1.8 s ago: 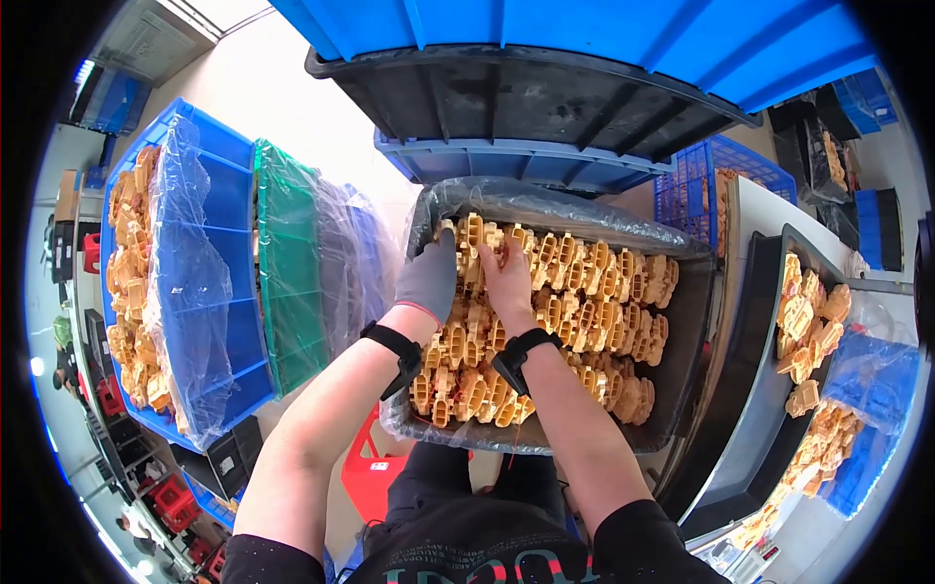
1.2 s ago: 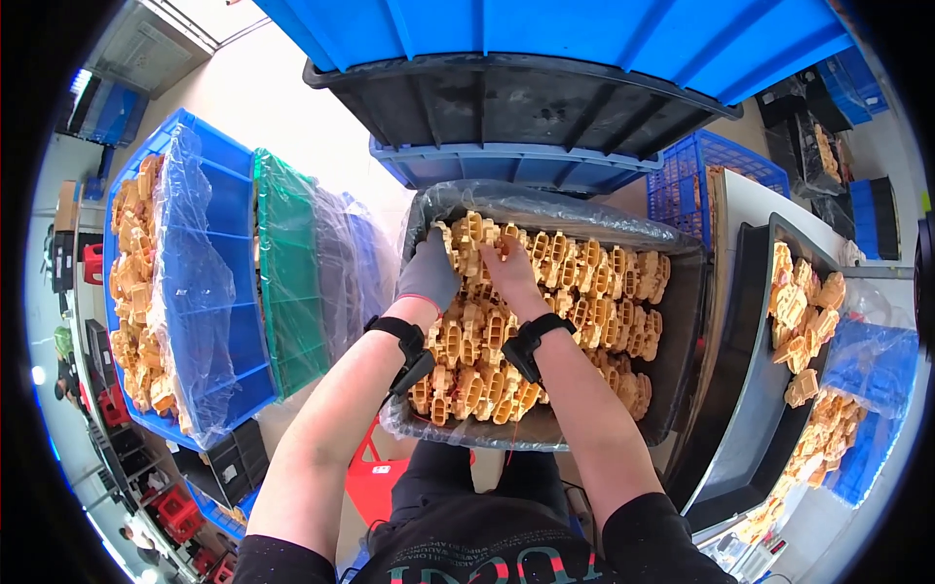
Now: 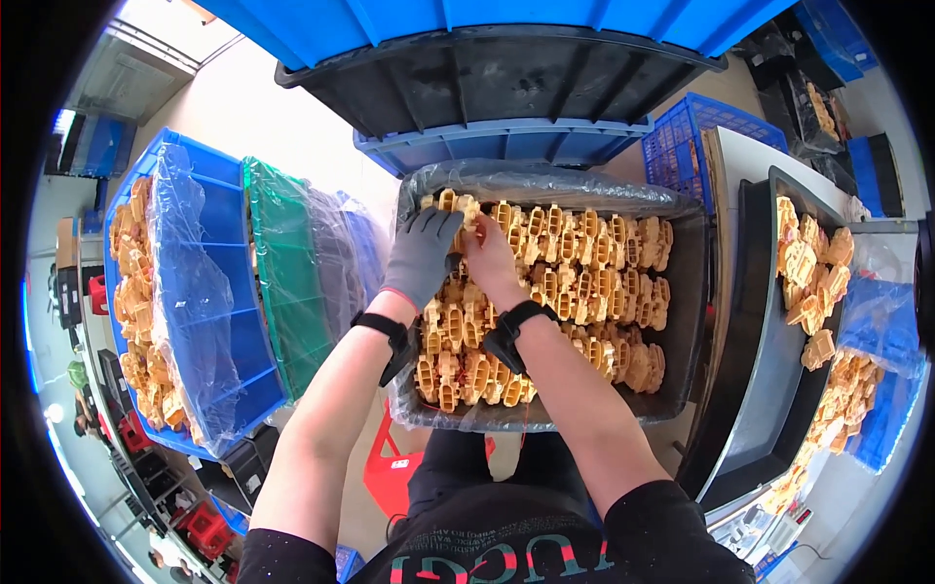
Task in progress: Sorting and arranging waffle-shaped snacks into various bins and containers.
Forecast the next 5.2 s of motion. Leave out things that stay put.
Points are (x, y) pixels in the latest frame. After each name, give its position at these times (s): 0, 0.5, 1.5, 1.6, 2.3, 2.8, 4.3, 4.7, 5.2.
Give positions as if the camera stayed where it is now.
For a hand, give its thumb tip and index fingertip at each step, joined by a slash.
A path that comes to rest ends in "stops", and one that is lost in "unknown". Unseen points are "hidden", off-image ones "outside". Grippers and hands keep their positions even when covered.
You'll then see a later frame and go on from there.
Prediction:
left hand: (452, 255)/(457, 215) (458, 253)/(456, 210) (440, 242)/(452, 220) (440, 243)/(452, 220) (442, 245)/(453, 221) (441, 248)/(456, 218) (445, 251)/(449, 220) (439, 240)/(449, 218) (436, 239)/(446, 220)
right hand: (464, 234)/(479, 219) (480, 236)/(498, 225) (459, 230)/(486, 218) (458, 229)/(486, 217) (467, 232)/(485, 215) (475, 226)/(499, 213) (475, 220)/(486, 215) stops

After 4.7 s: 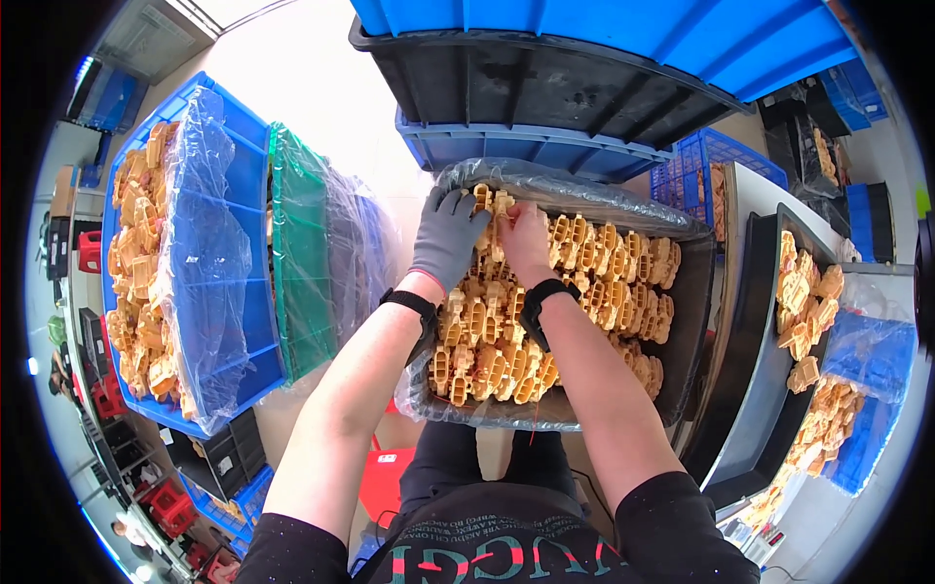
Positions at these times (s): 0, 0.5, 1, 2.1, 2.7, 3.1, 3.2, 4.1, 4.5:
tan waffle-shaped piece: hidden hidden hidden (776, 333) (626, 480) (596, 486) (591, 479) (573, 496) (562, 476)
tan waffle-shaped piece: (804, 374) (804, 374) (804, 374) (761, 387) (664, 452) (619, 464) (606, 457) (602, 529) (588, 486)
left hand: (468, 231)/(480, 211) (467, 230)/(479, 212) (554, 272)/(573, 236) (763, 356)/(777, 320) (638, 482)/(660, 438) (569, 485)/(618, 457) (553, 468)/(614, 450) (580, 450)/(620, 464) (570, 432)/(611, 447)
right hand: (499, 219)/(513, 211) (495, 219)/(517, 210) (616, 271)/(612, 265) (768, 411)/(792, 390) (675, 507)/(677, 527) (637, 539)/(672, 529) (622, 528)/(655, 518) (648, 543)/(659, 550) (726, 419)/(734, 398)

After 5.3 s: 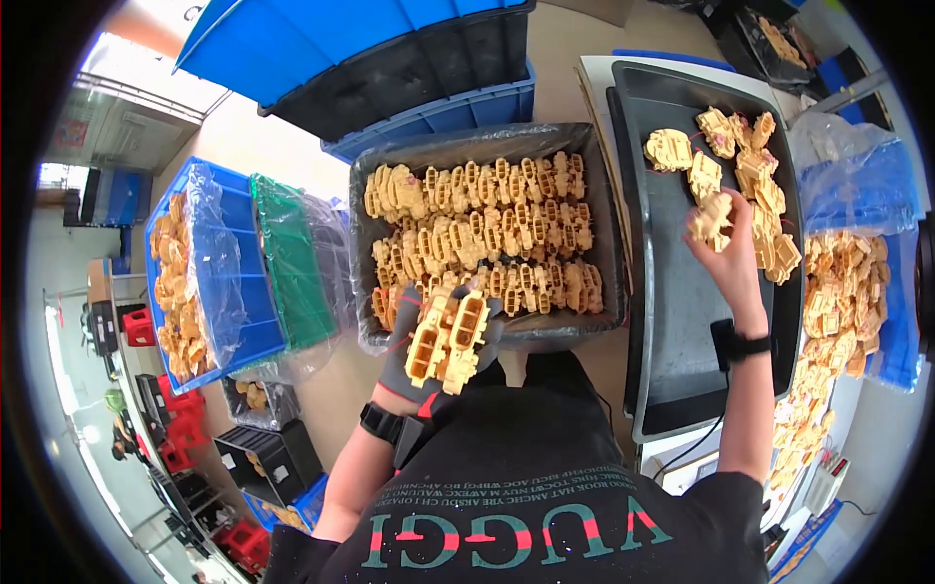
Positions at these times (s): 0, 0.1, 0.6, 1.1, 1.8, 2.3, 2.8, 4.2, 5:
tan waffle-shaped piece: (430, 339) (426, 329) (358, 341) (380, 320) (451, 274) (441, 184) (423, 180) (420, 188) (420, 188)
tan waffle-shaped piece: (465, 339) (461, 332) (377, 345) (397, 307) (463, 262) (455, 179) (435, 179) stops
tan waffle-shaped piece: (710, 219) (701, 239) (433, 322) (422, 291) (478, 257) (470, 181) (452, 178) stops
left hand: (405, 293)/(469, 287) (406, 288)/(468, 283) (350, 299)/(405, 287) (365, 295)/(396, 272) (453, 265)/(445, 252) (431, 188)/(421, 180) (426, 200)/(416, 178) (423, 199)/(417, 167) (665, 166)/(676, 128)
right hand: (691, 233)/(720, 192) (670, 253)/(707, 202) (471, 330)/(440, 282) (449, 297)/(465, 266) (483, 274)/(492, 254) (449, 198)/(473, 183) (452, 195)/(459, 175) (453, 184)/(461, 176) (674, 199)/(697, 171)

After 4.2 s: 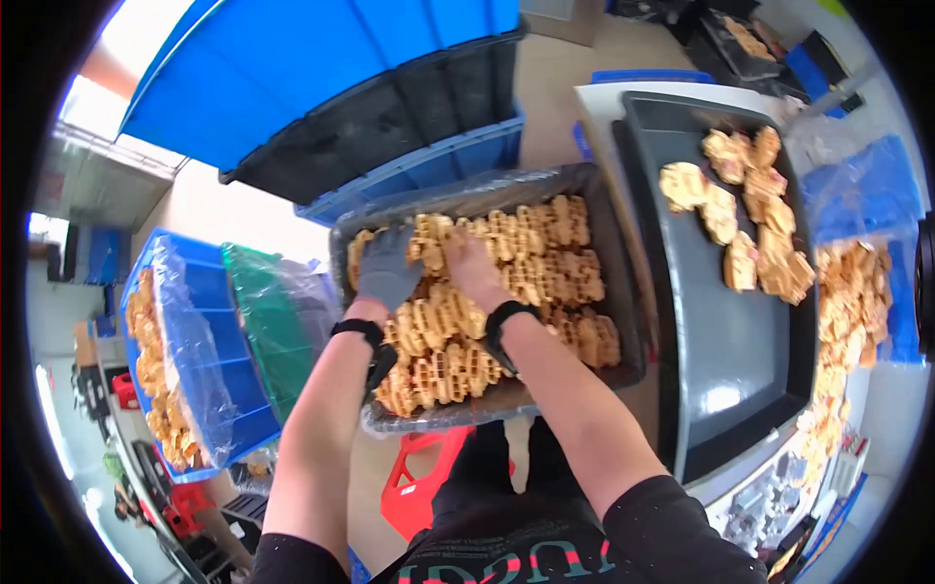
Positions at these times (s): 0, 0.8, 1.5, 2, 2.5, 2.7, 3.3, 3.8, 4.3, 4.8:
tan waffle-shaped piece: (682, 184) (688, 190) (704, 319) (447, 439) (412, 445) (410, 451) (454, 400) (442, 433) (398, 457) (434, 453)
tan waffle-shaped piece: (719, 213) (701, 208) (790, 280) (541, 426) (462, 503) (460, 459) (508, 404) (495, 428) (432, 448) (467, 444)
tan waffle-shaped piece: (741, 263) (741, 263) (741, 263) (741, 263) (741, 263) (741, 263) (715, 277) (580, 424) (485, 419) (506, 420)
left hand: (418, 262)/(407, 225) (681, 205)/(688, 161) (704, 301)/(703, 282) (422, 434)/(443, 388) (483, 475)/(462, 418) (442, 379)/(516, 400) (437, 359)/(499, 359) (482, 454)/(471, 393) (387, 455)/(417, 412) (419, 419)/(454, 408)
right hand: (449, 242)/(456, 231) (688, 236)/(708, 203) (792, 310)/(781, 269) (568, 457)/(562, 396) (502, 507)/(466, 455) (630, 355)/(630, 297) (706, 299)/(727, 291) (584, 502)/(598, 399) (477, 481)/(503, 394) (493, 455)/(509, 383)

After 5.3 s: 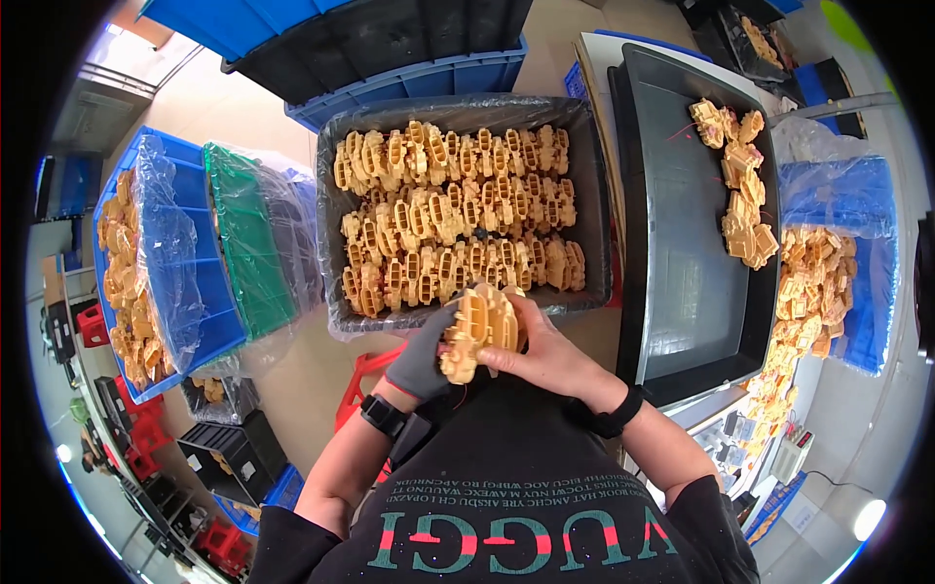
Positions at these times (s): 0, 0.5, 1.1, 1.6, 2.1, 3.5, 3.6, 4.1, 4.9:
tan waffle-shaped piece: (465, 336) (493, 256) (479, 134) (455, 145) (451, 145) hidden hidden hidden hidden
tan waffle-shaped piece: (488, 324) (507, 246) (494, 131) (473, 145) (468, 147) hidden hidden hidden hidden
tan waffle-shaped piece: (508, 318) (520, 243) (506, 133) (491, 141) (485, 145) hidden hidden hidden hidden
tan waffle-shaped piece: (707, 123) (707, 123) (707, 123) (707, 123) (707, 123) (707, 123) (707, 123) (688, 121) (673, 210)
tan waffle-shaped piece: (742, 168) (742, 168) (742, 168) (742, 168) (742, 168) (742, 168) (743, 159) (716, 198) (737, 220)
left hand: (481, 363)/(470, 304) (480, 253)/(466, 229) (484, 154)/(464, 139) (449, 171)/(440, 136) (444, 170)/(435, 137) (636, 157)/(645, 113) (656, 157)/(669, 117) (683, 148)/(698, 133) (671, 192)/(667, 173)
right hand: (487, 352)/(508, 296) (516, 239)/(512, 231) (488, 131)/(503, 130) (484, 145)/(498, 126) (480, 144)/(496, 130) (713, 145)/(726, 128) (726, 160)/(743, 139) (718, 216)/(730, 189) (769, 219)/(736, 199)

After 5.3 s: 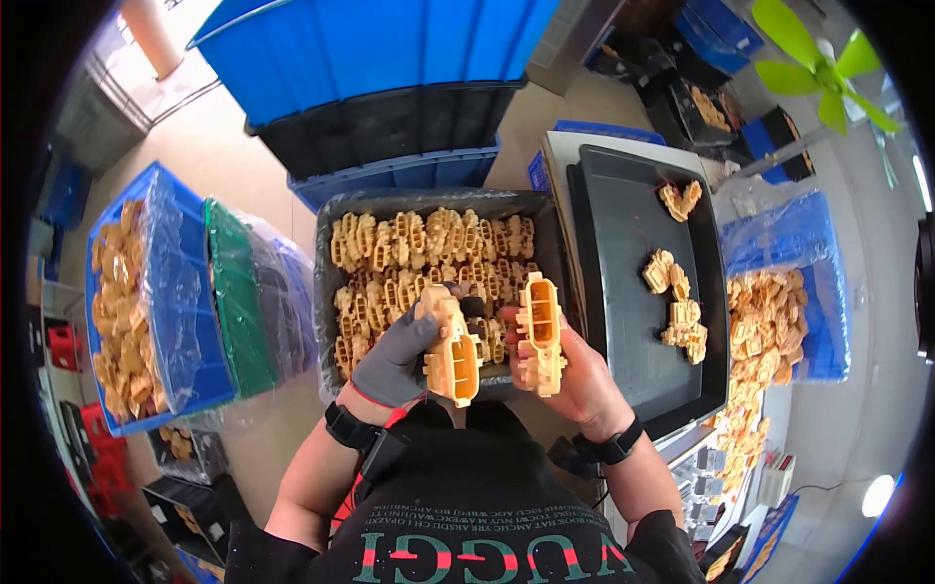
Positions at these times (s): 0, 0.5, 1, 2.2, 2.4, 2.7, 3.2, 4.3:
tan waffle-shaped piece: (450, 347) (394, 379) (440, 377) (428, 394) (418, 404) (444, 390) (471, 337) (478, 224)
tan waffle-shaped piece: (539, 334) (437, 361) (468, 381) (461, 391) (451, 400) (474, 384) (486, 339) (492, 227)
tan waffle-shaped piece: (678, 282) (678, 282) (681, 280) (458, 421) (425, 445) (469, 411) (500, 338) (515, 220)
left hand: (429, 318)/(464, 292) (363, 340)/(406, 323) (413, 341)/(457, 337) (408, 361)/(452, 340) (396, 371)/(441, 348) (424, 367)/(460, 335) (477, 319)/(458, 299) (470, 242)/(469, 222)
right hand: (556, 315)/(515, 308) (457, 347)/(453, 335) (667, 292)/(685, 264) (503, 430)/(492, 425) (506, 430)/(464, 424) (505, 375)/(506, 344) (498, 327)/(491, 310) (483, 237)/(511, 217)

